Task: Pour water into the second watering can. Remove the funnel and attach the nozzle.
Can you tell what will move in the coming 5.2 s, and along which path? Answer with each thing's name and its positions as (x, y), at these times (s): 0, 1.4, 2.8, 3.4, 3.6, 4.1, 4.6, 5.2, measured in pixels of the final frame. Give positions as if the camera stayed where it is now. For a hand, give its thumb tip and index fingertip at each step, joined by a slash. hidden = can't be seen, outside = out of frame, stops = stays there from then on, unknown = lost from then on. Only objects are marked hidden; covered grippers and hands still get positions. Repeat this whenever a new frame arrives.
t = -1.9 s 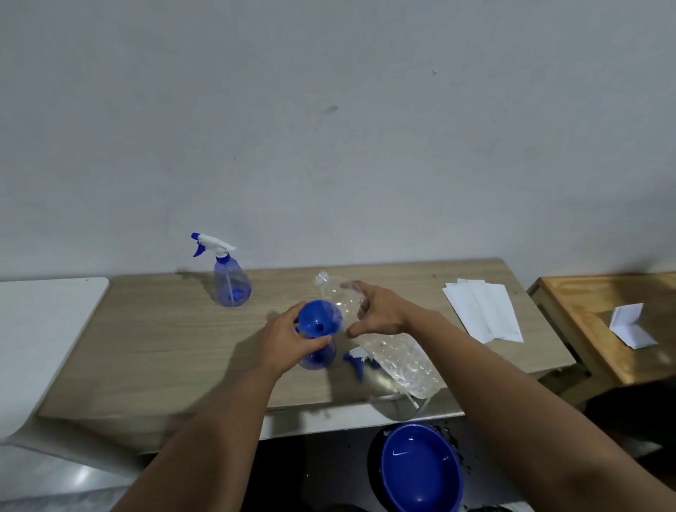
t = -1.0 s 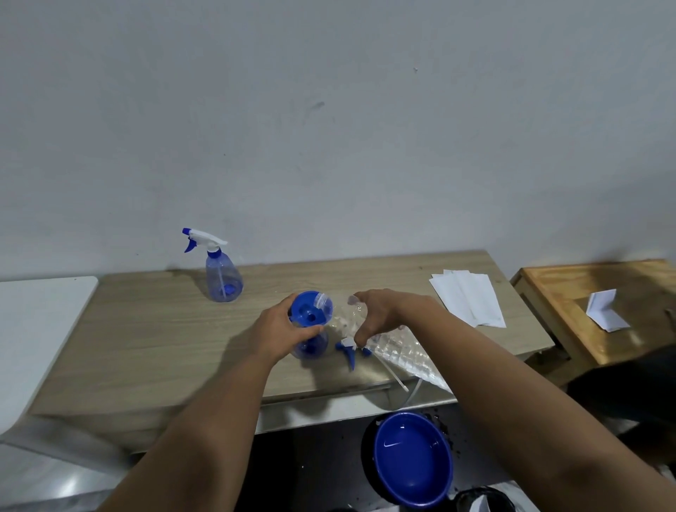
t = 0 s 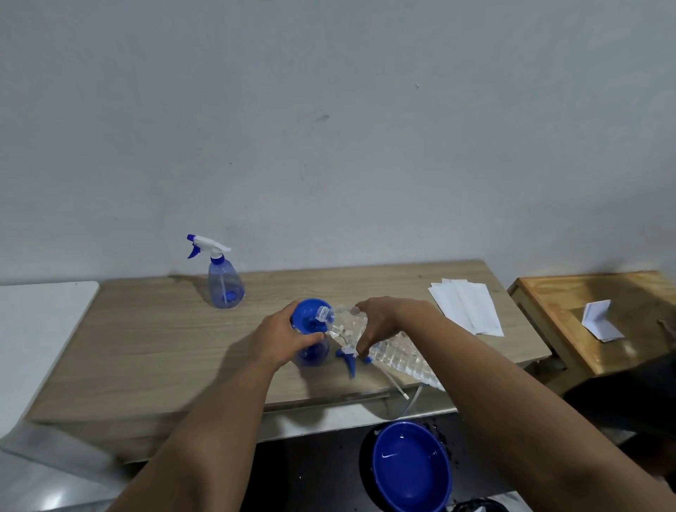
clear plastic water bottle: (384, 345) (366, 259) stops
blue funnel: (311, 316) (313, 321) (308, 307) (328, 307) (324, 301) stops
white and blue spray nozzle: (350, 357) (350, 357) (350, 357) (350, 357) (350, 357) (351, 352) (330, 257) (319, 268)
left hand: (326, 337)/(314, 307) (321, 350)/(309, 340) (325, 351)/(319, 340) (322, 348)/(309, 325) (319, 349)/(305, 324) (321, 349)/(303, 324) (320, 353)/(312, 338) (321, 351)/(312, 337)
right hand: (357, 352)/(353, 308) (348, 263)/(380, 239) (313, 331)/(308, 297) (319, 324)/(338, 308) (320, 316)/(332, 304) (357, 363)/(367, 348) (327, 269)/(329, 268) (316, 281)/(317, 270)

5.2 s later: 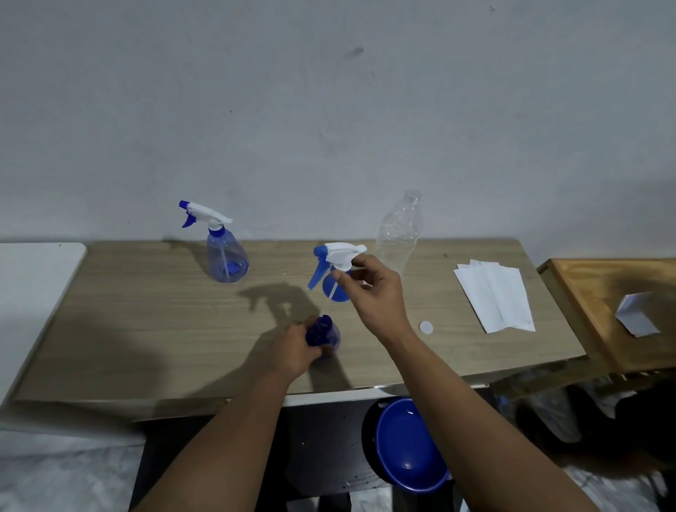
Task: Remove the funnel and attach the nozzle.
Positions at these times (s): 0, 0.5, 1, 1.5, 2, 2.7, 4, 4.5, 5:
round blue spray bottle: (323, 335) (320, 338) (321, 340) (317, 342) (314, 337) (316, 338) (292, 419) (278, 413) (189, 315)
white and blue spray nozzle: (338, 255) (320, 311) (321, 318) (321, 319) (321, 314) (322, 308) (237, 360) (221, 354) (140, 257)
left hand: (334, 346)/(325, 327) (321, 351)/(317, 335) (311, 350)/(311, 337) (308, 347)/(305, 347) (325, 346)/(315, 329) (323, 347)/(316, 329) (194, 370)/(169, 352) (177, 371)/(155, 352) (193, 333)/(181, 303)
right hand: (335, 273)/(338, 261) (322, 327)/(321, 311) (316, 331)/(326, 305) (317, 332)/(324, 311) (318, 335)/(327, 320) (315, 333)/(323, 321) (222, 367)/(241, 379) (210, 359)/(226, 370) (132, 266)/(141, 272)

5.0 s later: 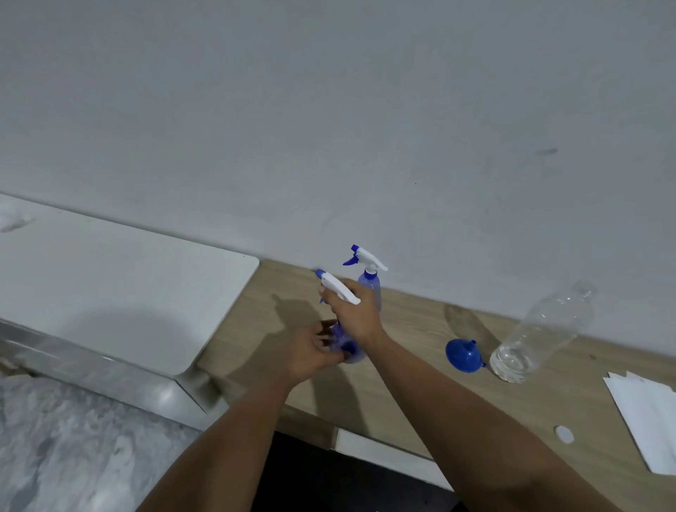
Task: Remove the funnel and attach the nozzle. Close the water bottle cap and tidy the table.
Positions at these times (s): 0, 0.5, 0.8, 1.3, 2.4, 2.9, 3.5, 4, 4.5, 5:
clear plastic water bottle: (542, 334) (542, 334) (542, 334) (542, 334) (547, 333) (549, 340) (553, 351) (556, 353) (554, 355) (544, 347)
round blue spray bottle: (346, 342) (315, 290) (311, 300) stops
white and blue spray nozzle: (337, 286) (311, 252) (309, 266) stops
white bottle cap: (564, 434) (564, 434) (564, 434) (564, 434) (570, 430) (621, 283) (614, 304) (620, 310) (621, 312) (587, 305)
left hand: (349, 359)/(338, 329) (316, 299)/(308, 282) (301, 306)/(303, 291) (310, 325)/(302, 312) (590, 344)/(547, 296) (580, 352)/(551, 311) (581, 359)/(551, 317) (584, 361)/(553, 320) (581, 361)/(545, 320) (489, 381)/(467, 339)
right hand: (323, 290)/(325, 297) (306, 274)/(317, 270) (307, 292)/(314, 285) (333, 313)/(342, 299) (567, 432)/(560, 430) (607, 290)/(604, 276) (577, 300)/(591, 298) (587, 308)/(591, 304) (576, 308)/(586, 309) (519, 370)/(554, 343)

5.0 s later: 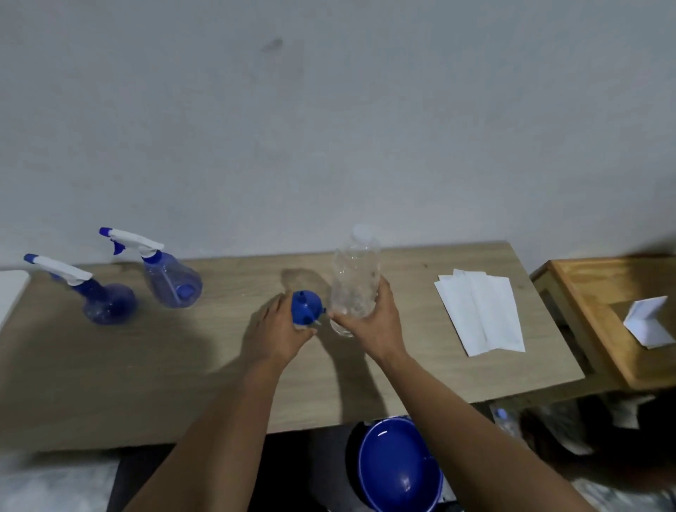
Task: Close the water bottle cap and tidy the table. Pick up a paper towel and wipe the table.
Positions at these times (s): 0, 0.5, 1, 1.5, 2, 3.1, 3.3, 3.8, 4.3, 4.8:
clear plastic water bottle: (355, 282) (334, 236) (331, 220) stops
blue funnel: (306, 307) (299, 276) (293, 265) stops
white bottle cap: (361, 232) (338, 183) (332, 166) stops
white paper towel: hidden hidden hidden hidden (479, 309) (469, 301) (462, 297) (473, 292) (438, 285) (442, 310)
white paper towel sheets: (481, 310) (481, 310) (481, 310) (481, 310) (481, 310) (481, 310) (475, 306) (471, 310) (430, 306) (433, 319)
left hand: (318, 331)/(293, 292) (303, 289)/(291, 269) (300, 281)/(279, 253) (409, 324)/(397, 294) (473, 330)/(453, 306) (470, 321)/(481, 288) (464, 319)/(468, 303) (477, 279)/(478, 273) (437, 266)/(447, 256) (446, 278)/(457, 266)
right hand: (329, 317)/(367, 272) (315, 263)/(344, 235) (310, 258)/(344, 225) (450, 308)/(464, 296) (507, 343)/(519, 332) (481, 328)/(479, 325) (480, 334)/(481, 324) (511, 323)/(503, 316) (461, 285)/(448, 299) (469, 296)/(462, 299)

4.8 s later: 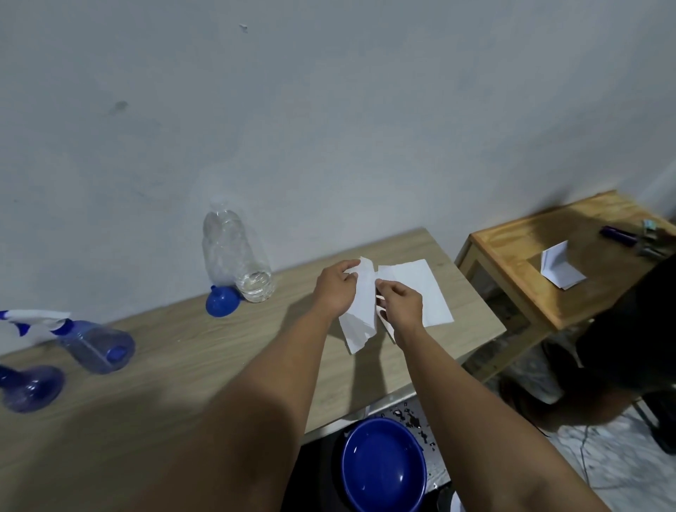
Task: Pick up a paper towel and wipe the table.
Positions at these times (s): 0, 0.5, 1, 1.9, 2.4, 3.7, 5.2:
white paper towel: (359, 304) (378, 271) (354, 296) (228, 325) (20, 419) outside (185, 370)
white paper towel sheets: (365, 315) (384, 285) (396, 302) (407, 295) stops
left hand: (351, 274)/(360, 261) (366, 261)/(375, 248) (329, 272)/(341, 261) (192, 322)/(204, 299) outside/(23, 408) outside (166, 371)/(156, 352)
right hand: (378, 286)/(372, 289) (393, 278)/(372, 287) (409, 291)/(408, 286) (239, 307)/(240, 305) (18, 397)/outside outside/(1, 428) (187, 373)/(189, 340)

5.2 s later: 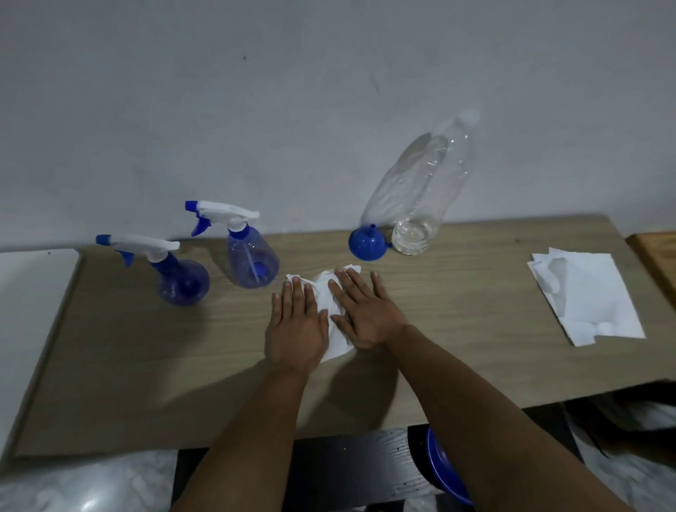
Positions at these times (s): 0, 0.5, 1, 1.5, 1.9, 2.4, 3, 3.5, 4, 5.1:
white paper towel: (330, 310) (410, 296) (425, 291) (472, 306) (432, 331) (254, 332) (94, 361) (126, 397) (328, 398) (452, 283)
left hand: (320, 309)/(302, 283) (405, 294)/(387, 270) (418, 304)/(406, 276) (464, 320)/(451, 290) (423, 350)/(412, 315) (243, 358)/(234, 327) (73, 387)/(72, 362) (116, 419)/(107, 384) (324, 421)/(314, 381) (447, 292)/(432, 269)
right hand: (334, 315)/(333, 279) (417, 299)/(417, 266) (434, 297)/(439, 267) (483, 314)/(490, 285) (440, 342)/(453, 313) (260, 345)/(275, 309) (108, 363)/(117, 329) (140, 405)/(135, 368) (342, 414)/(339, 373) (462, 284)/(451, 268)

